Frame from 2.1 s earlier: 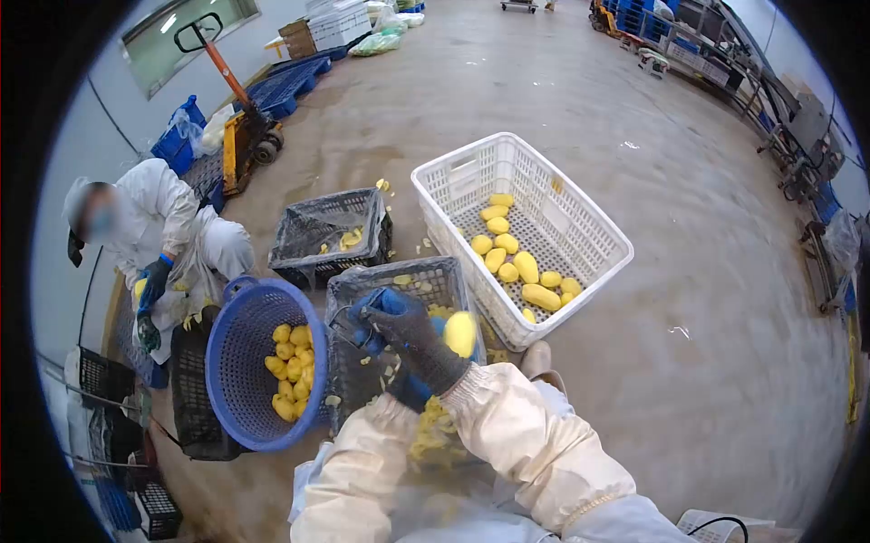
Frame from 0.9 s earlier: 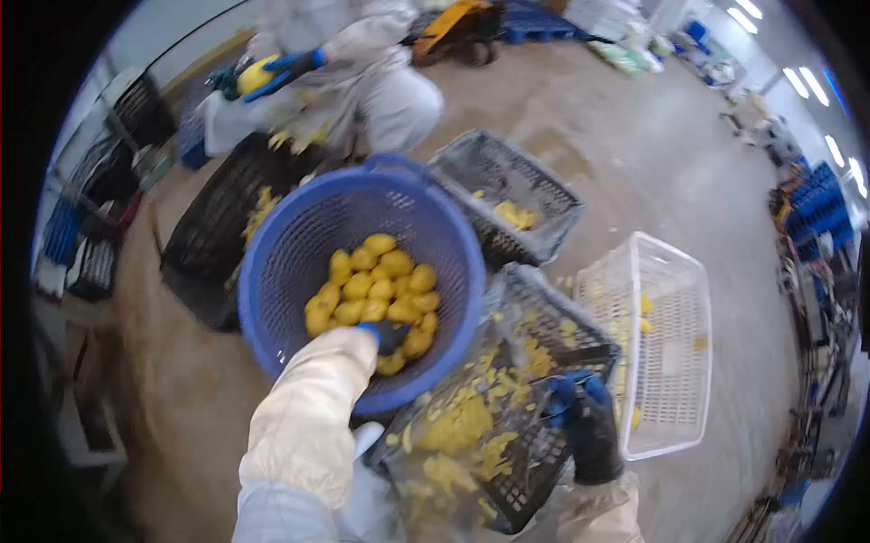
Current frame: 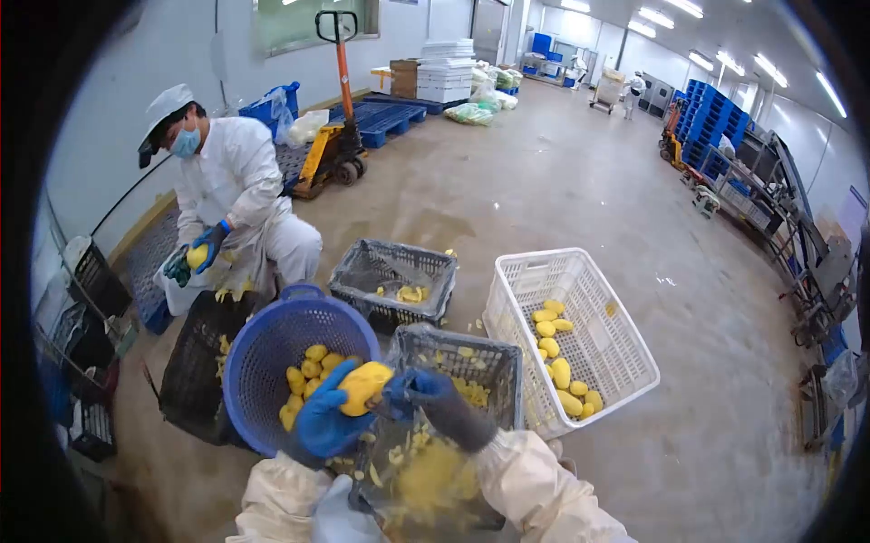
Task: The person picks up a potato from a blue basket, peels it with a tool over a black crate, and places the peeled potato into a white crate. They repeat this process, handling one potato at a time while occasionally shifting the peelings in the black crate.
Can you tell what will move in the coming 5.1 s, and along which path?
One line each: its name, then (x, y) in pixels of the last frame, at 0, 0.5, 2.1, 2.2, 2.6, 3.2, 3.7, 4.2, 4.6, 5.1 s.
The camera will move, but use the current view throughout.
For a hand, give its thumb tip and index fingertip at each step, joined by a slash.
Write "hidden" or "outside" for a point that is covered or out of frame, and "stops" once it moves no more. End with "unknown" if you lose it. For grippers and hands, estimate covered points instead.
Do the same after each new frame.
metal vegetable peeler: (387, 394) (413, 408) (454, 386) (394, 442) (418, 402) (437, 390) (440, 385) (393, 450) stops
large oval potato: (363, 388) (405, 420) (408, 440) (385, 423) (399, 432) (413, 445) (410, 442) (388, 420) stops
left hand: (344, 397)/(357, 365) (389, 402)/(415, 393) (392, 418)/(421, 415) (373, 412)/(396, 398) (384, 409)/(417, 406) (407, 444)/(403, 394) (403, 432)/(407, 396) (361, 402)/(403, 401) stops
right hand: (404, 389)/(398, 390) (427, 407)/(423, 406) (454, 377)/(448, 374) (409, 435)/(405, 428) (436, 391)/(432, 397) (452, 381)/(437, 388) (453, 385)/(437, 391) (399, 451)/(401, 445) (409, 439)/(411, 431) (401, 443)/(402, 438)

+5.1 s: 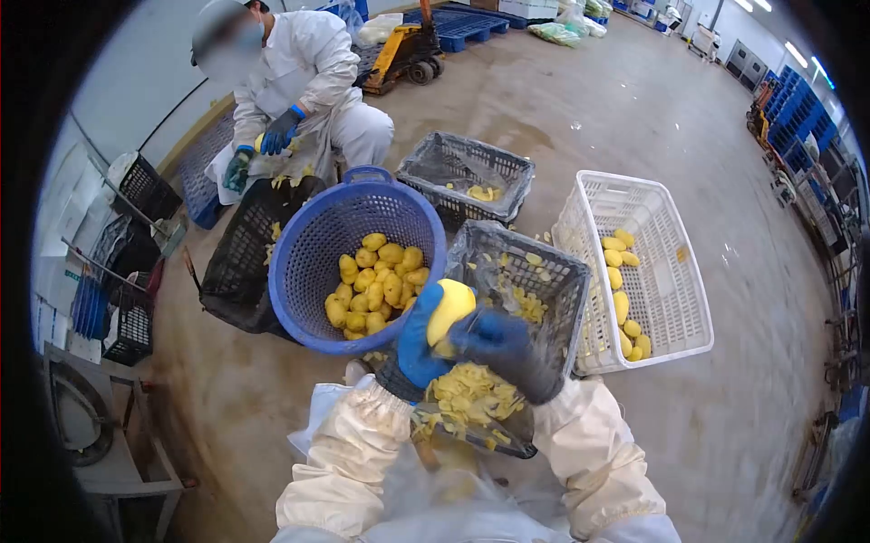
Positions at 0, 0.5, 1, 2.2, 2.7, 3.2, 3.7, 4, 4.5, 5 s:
metal vegetable peeler: (451, 342) (539, 271) (506, 290) (502, 295) (491, 307) (450, 344) (512, 293) (461, 326) (501, 302) (540, 275)
large oval potato: (450, 314) (471, 333) (464, 327) (454, 323) (460, 315) (458, 313) (465, 331) (457, 315) (454, 312) (496, 334)
left hand: (426, 286)/(470, 290) (453, 300)/(487, 303) (451, 297)/(476, 298) (429, 292)/(464, 293) (440, 281)/(480, 283) (442, 292)/(477, 296) (451, 298)/(485, 302) (438, 290)/(467, 289) (436, 287)/(470, 291) (476, 325)/(490, 310)
right hand: (460, 340)/(462, 334) (550, 266)/(538, 273) (519, 279)/(511, 284) (510, 279)/(508, 281) (500, 307)/(494, 302) (479, 320)/(474, 320) (520, 277)/(516, 281) (481, 316)/(482, 311) (517, 286)/(516, 281) (561, 269)/(550, 271)

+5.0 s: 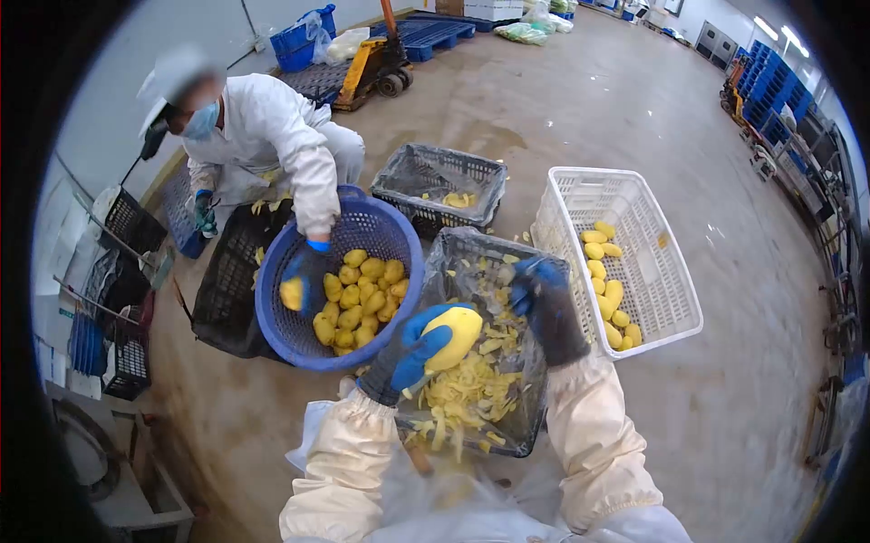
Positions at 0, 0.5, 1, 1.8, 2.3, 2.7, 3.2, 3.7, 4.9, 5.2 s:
metal vegetable peeler: (510, 276) (485, 302) (427, 332) (442, 303) (453, 304) (490, 305) (506, 280) (465, 295) (419, 344) (466, 313)
large oval potato: (451, 338) (454, 327) (422, 308) (420, 305) (421, 312) (478, 318) (612, 294) stops
left hand: (449, 330)/(463, 315) (465, 345)/(461, 304) (402, 296)/(417, 290) (397, 291)/(415, 285) (399, 293)/(422, 292) (459, 292)/(486, 288) (509, 322)/(511, 309) (351, 320)/(352, 314) (401, 301)/(426, 294) (408, 300)/(438, 293)
right hand: (530, 268)/(519, 271) (509, 291)/(498, 287) (448, 322)/(447, 321) (453, 305)/(453, 306) (468, 292)/(467, 295) (496, 289)/(489, 290) (521, 276)/(508, 277) (474, 270)/(471, 281) (421, 351)/(426, 338) (469, 307)/(467, 308)

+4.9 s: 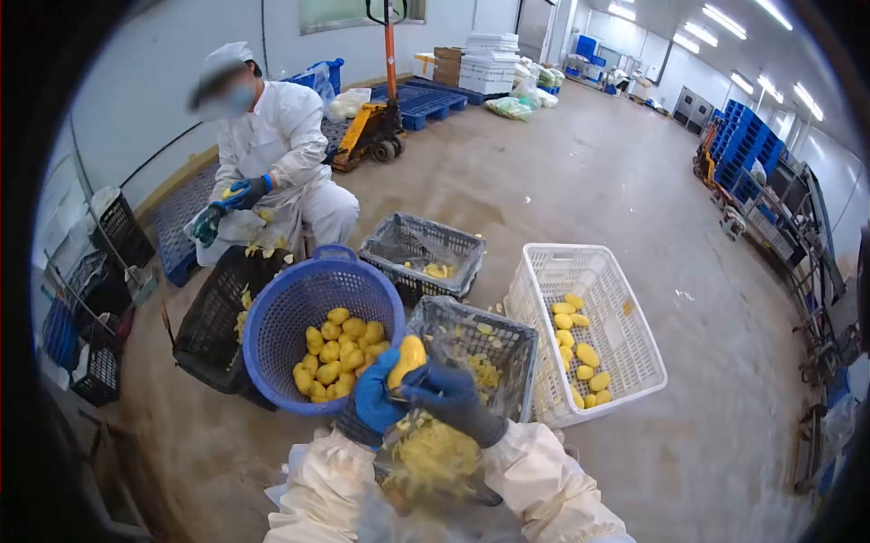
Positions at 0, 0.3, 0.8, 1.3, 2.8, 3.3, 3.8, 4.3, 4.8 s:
metal vegetable peeler: (405, 390) (446, 365) (404, 401) (433, 362) (474, 347) (450, 367) (414, 393) (444, 358) (482, 351)
oval yellow potato: (408, 362) (413, 368) (412, 368) (420, 388) (433, 387) (416, 369) (411, 370) (425, 389) (426, 383)
left hand: (390, 353)/(412, 348) (397, 353)/(422, 349) (398, 355)/(421, 353) (399, 358)/(430, 357) (421, 364)/(449, 374) (398, 346)/(428, 352) (401, 356)/(428, 355) (405, 357)/(441, 362) (414, 358)/(449, 374)
right hand: (406, 395)/(411, 385) (450, 360)/(447, 362) (417, 399)/(418, 390) (446, 359)/(443, 358) (481, 336)/(478, 340) (460, 357)/(460, 353) (432, 375)/(432, 379) (449, 368)/(451, 366) (490, 331)/(489, 332)

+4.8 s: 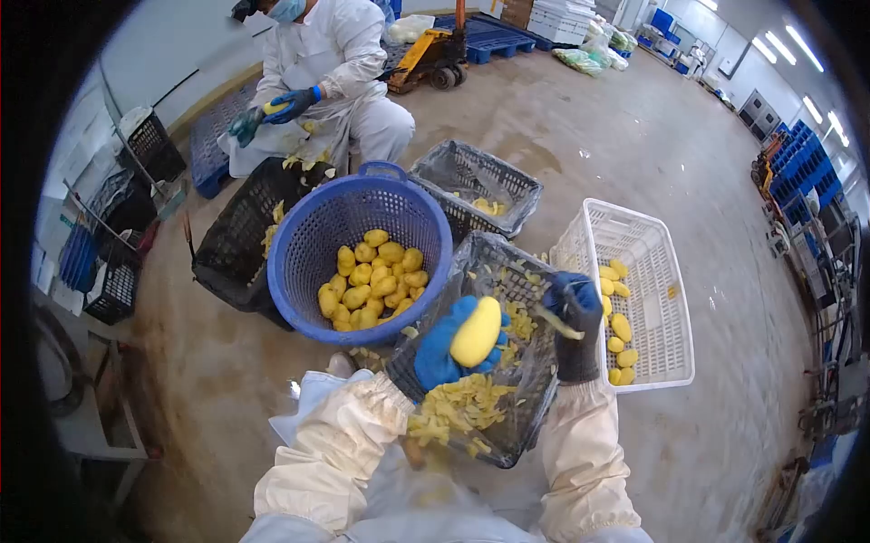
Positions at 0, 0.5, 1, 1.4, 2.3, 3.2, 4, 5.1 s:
metal vegetable peeler: (542, 305) (516, 307) (535, 300) (504, 308) (506, 301) (511, 297) (537, 314) (510, 299)
oval yellow potato: (476, 331) (480, 332) (482, 332) (473, 330) (452, 309) (436, 301) (503, 319) hidden
left hand: (468, 300)/(502, 325) (483, 313)/(493, 316) (478, 315)/(486, 293) (475, 307)/(481, 288) (433, 285)/(445, 286) (424, 279)/(443, 282) (487, 295)/(506, 293) (375, 322)/(373, 317)
right hand: (556, 285)/(554, 285) (528, 298)/(522, 304) (541, 298)/(527, 300) (548, 298)/(523, 302) (520, 289)/(517, 291) (524, 288)/(524, 282) (546, 306)/(543, 301) (529, 273)/(522, 279)

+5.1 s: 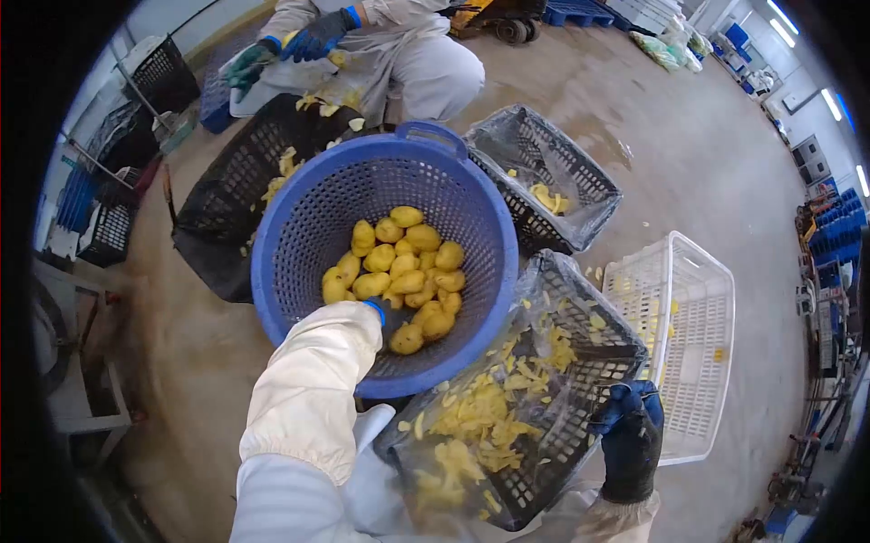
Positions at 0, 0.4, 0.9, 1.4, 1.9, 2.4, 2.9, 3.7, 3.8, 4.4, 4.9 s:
metal vegetable peeler: (600, 418) (599, 413) (504, 521) (643, 437) (650, 441) (626, 454) (582, 448) (580, 457) (635, 449) (641, 429) (560, 458)
long yellow potato: hidden hidden (526, 443) (551, 471) (558, 490) (546, 454) (545, 469) (539, 448) (543, 444) (555, 478) (547, 443)
left hand: (390, 329)/(389, 321) (389, 332)/(392, 325) (521, 444)/(546, 424) (551, 452)/(578, 434) (555, 469)/(580, 464) (546, 434)/(570, 433) (553, 452)/(575, 441) (531, 431)/(561, 420) (534, 425)/(562, 420) (559, 460)/(579, 448) (545, 434)/(567, 412)
right hand: (636, 392)/(621, 392) (632, 398)/(617, 397) (533, 519)/(542, 508) (651, 434)/(644, 427) (649, 431)/(646, 430) (638, 448)/(632, 445) (614, 446)/(611, 440) (604, 448)/(607, 441) (633, 442)/(630, 437) (630, 432)/(631, 424) (586, 462)/(586, 453)

